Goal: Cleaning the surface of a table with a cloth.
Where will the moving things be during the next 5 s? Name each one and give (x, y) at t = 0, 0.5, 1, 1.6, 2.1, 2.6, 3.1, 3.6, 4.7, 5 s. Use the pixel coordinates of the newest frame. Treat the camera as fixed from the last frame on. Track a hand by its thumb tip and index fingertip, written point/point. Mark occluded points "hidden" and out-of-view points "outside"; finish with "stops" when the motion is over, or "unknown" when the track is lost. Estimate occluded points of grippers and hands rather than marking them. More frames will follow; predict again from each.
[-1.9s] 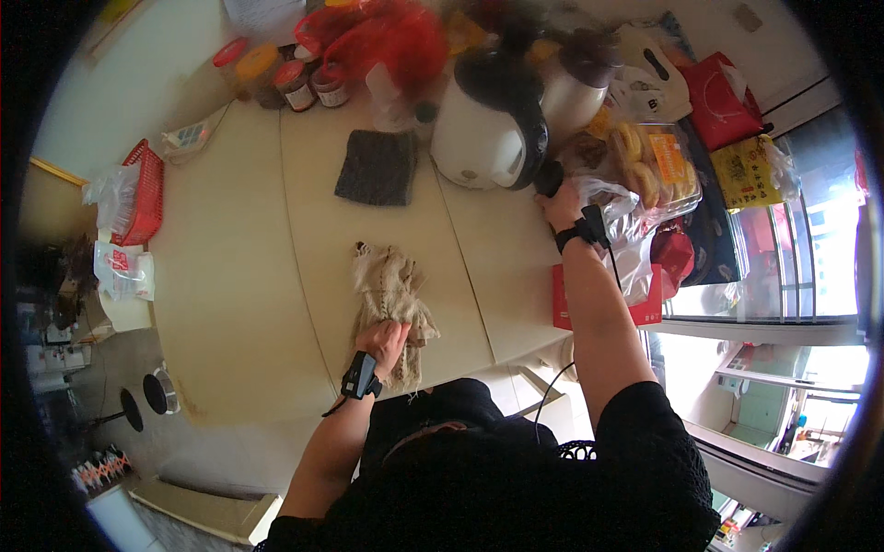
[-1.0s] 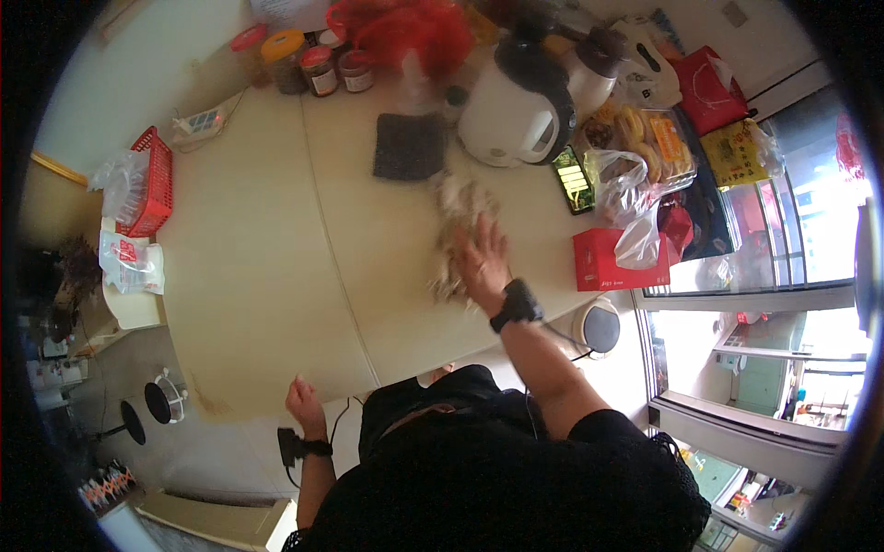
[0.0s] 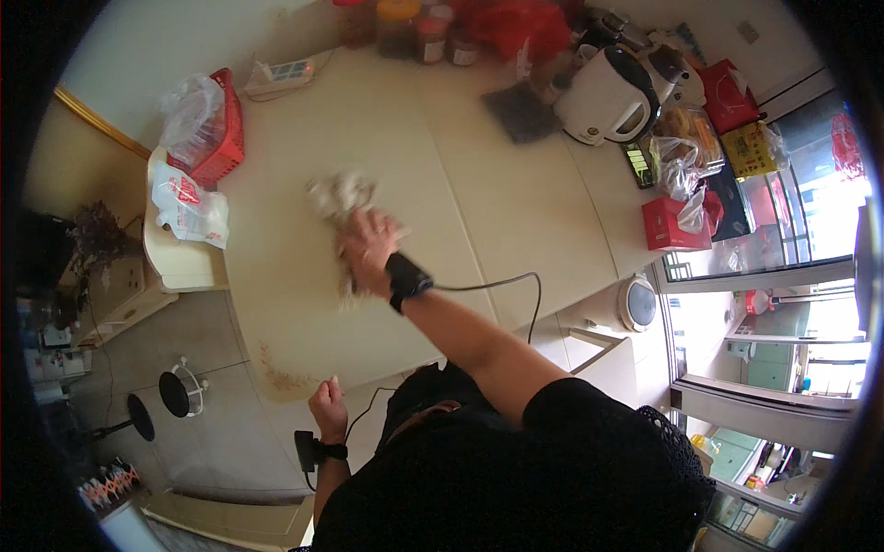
beige cleaning cloth: (351, 221) (573, 222) (521, 199) (524, 117) (478, 112) (463, 117) (431, 142) (418, 236) (358, 105) (337, 205)
dark gray cloth: (522, 112) (522, 112) (522, 112) (530, 88) (521, 94) (516, 97) stops
left hand: (334, 377)/(336, 392) (328, 359)/(327, 372) (325, 360)/(326, 375) (330, 367)/(334, 384) (332, 372)/(335, 386) (334, 379)/(338, 391) (335, 376)/(338, 387) (324, 364)/(327, 380) (323, 364)/(326, 377) (323, 352)/(325, 368)
right hand: (351, 253)/(342, 232) (573, 257)/(567, 230) (508, 231)/(516, 199) (549, 145)/(532, 126) (477, 135)/(473, 109) (461, 87)/(480, 65) (413, 130)/(413, 104) (430, 263)/(399, 244) (345, 107)/(338, 84) (343, 225)/(316, 199)

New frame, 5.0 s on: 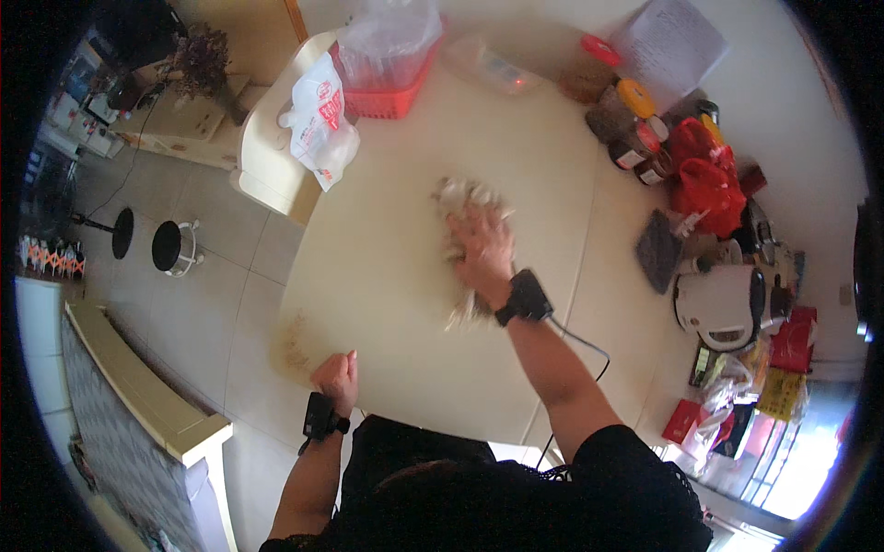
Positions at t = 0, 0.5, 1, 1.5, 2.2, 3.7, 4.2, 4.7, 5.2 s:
beige cleaning cloth: (467, 237) (463, 394) (552, 262) (463, 125) (481, 139) (437, 240) (416, 183) (336, 244) (371, 349)
left hand: (355, 354)/(346, 368) (353, 355)/(339, 362) (319, 329)/(309, 341) (316, 344)/(306, 356) (324, 344)/(313, 355) (331, 331)/(319, 343) (330, 329)/(319, 343) (295, 385)/(291, 398) (281, 382)/(280, 396)
right hand: (457, 258)/(453, 217) (457, 432)/(446, 403) (537, 242)/(567, 225) (447, 111)/(441, 91) (473, 130)/(479, 112) (441, 249)/(417, 226) (408, 183)/(399, 157) (332, 252)/(318, 229) (368, 360)/(350, 330)

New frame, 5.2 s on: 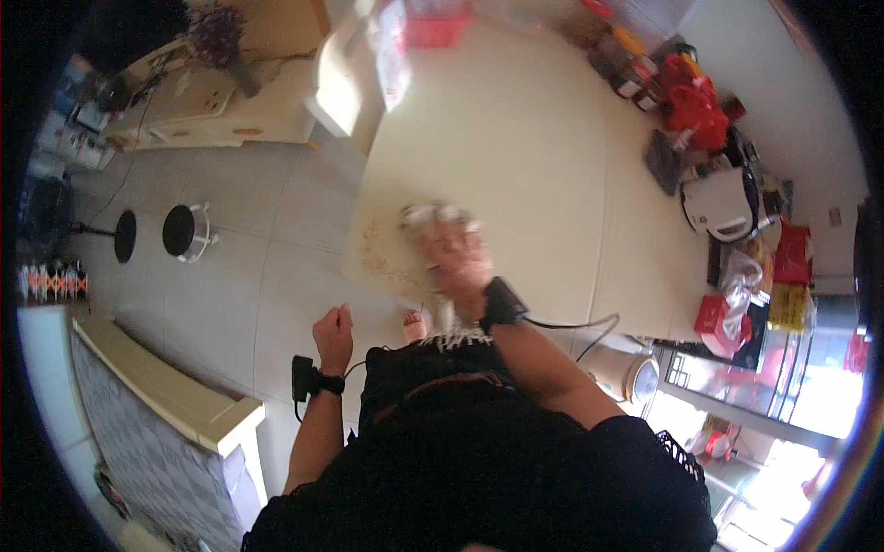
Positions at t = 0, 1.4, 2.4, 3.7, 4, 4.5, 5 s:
beige cleaning cloth: (439, 251) (487, 273) (650, 252) (593, 155) (594, 182) (561, 225) (544, 129)
left hand: (345, 306)/(343, 324) (364, 268)/(357, 284) (428, 247)/(416, 258) (436, 259)/(427, 274) (437, 256)/(426, 271) (438, 252)/(428, 265) (432, 263)/(424, 277)
right hand: (436, 265)/(419, 234) (471, 294)/(466, 263) (648, 238)/(664, 230) (597, 131)/(610, 117) (598, 191)/(619, 174) (565, 284)/(553, 247) (549, 145)/(547, 123)

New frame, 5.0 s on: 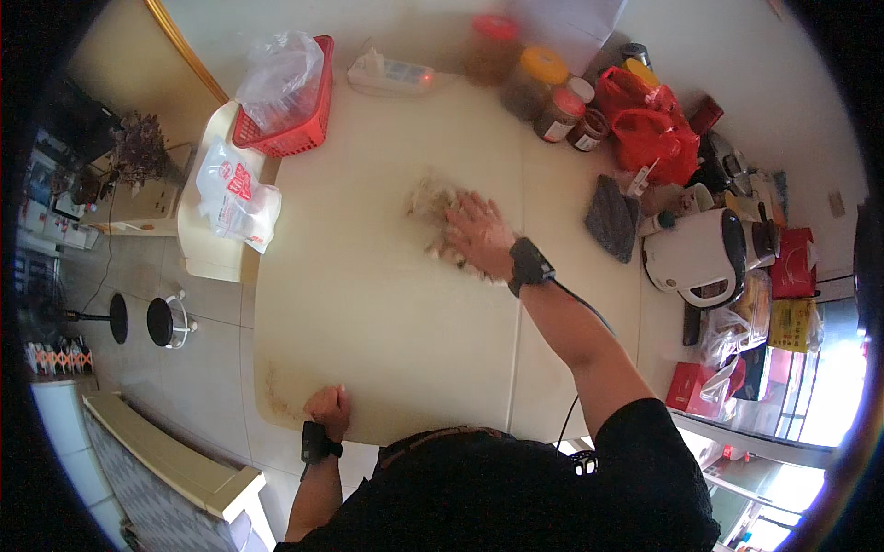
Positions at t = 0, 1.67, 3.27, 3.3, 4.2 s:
beige cleaning cloth: (445, 221) (550, 290) (633, 359) (637, 350) (447, 132)
left hand: (342, 388)/(337, 401) (346, 381)/(341, 393) (332, 365)/(326, 374) (334, 364)/(328, 372) (338, 372)/(329, 384)
right hand: (452, 241)/(450, 211) (543, 320)/(548, 300) (606, 358)/(626, 352) (607, 348)/(626, 345) (431, 146)/(439, 132)

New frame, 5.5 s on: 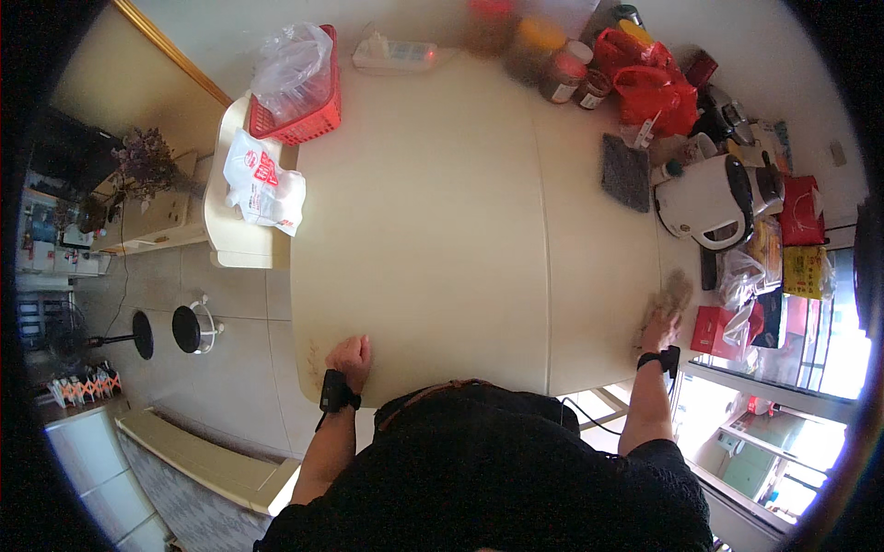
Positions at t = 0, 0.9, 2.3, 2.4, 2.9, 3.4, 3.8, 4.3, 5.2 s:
beige cleaning cloth: (670, 304) (531, 133) (535, 359) (564, 359) (625, 400) (587, 483) (608, 476) (622, 455) (628, 473)
left hand: (365, 339)/(359, 349) (372, 342)/(364, 356) (431, 368)/(410, 376) (463, 390)/(441, 394) (625, 426)/(602, 428) (672, 400)/(666, 410) (671, 383)/(669, 389) (667, 385)/(664, 391) (660, 385)/(661, 388)
right hand: (659, 313)/(678, 307) (512, 141)/(521, 129) (503, 373)/(521, 355) (529, 373)/(550, 358) (612, 403)/(620, 400) (602, 485)/(600, 488) (625, 476)/(620, 480) (637, 451)/(631, 455) (644, 471)/(635, 473)

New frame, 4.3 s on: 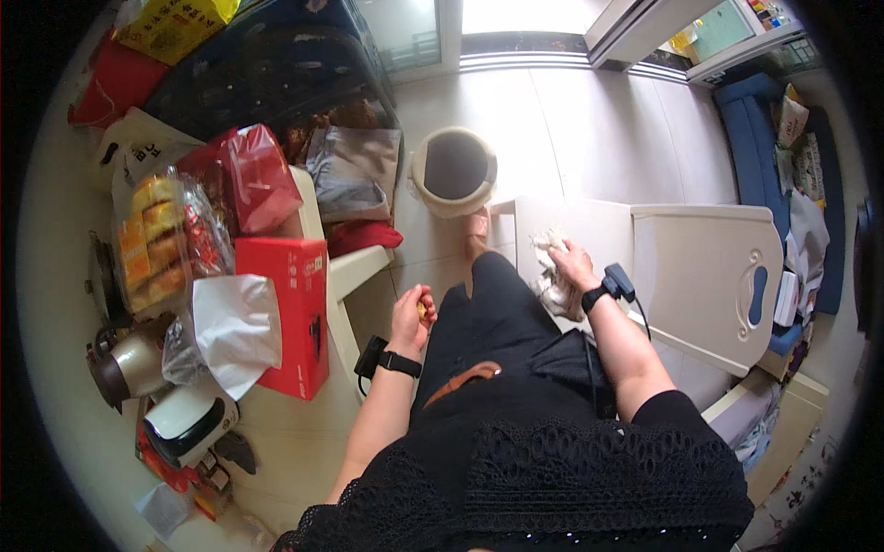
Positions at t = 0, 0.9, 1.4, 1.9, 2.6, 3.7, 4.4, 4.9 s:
beige cleaning cloth: (554, 276) (587, 259) (597, 270) (577, 228) (499, 192) (409, 370) (313, 437) (253, 419)
small yellow food scraps: (421, 309) (445, 252) hidden hidden hidden hidden hidden hidden
left hand: (417, 285)/(426, 290) (436, 237)/(441, 233) (442, 185)/(444, 186) (436, 182)/(446, 177) (429, 188)/(444, 182) (438, 390)/(444, 385) (408, 519)/(409, 532) (419, 521)/(415, 535)
right hand: (550, 249)/(562, 240) (590, 232)/(595, 226) (604, 246)/(604, 244) (579, 209)/(577, 205) (505, 189)/(497, 173) (423, 367)/(398, 353) (329, 448)/(302, 432) (252, 430)/(238, 411)

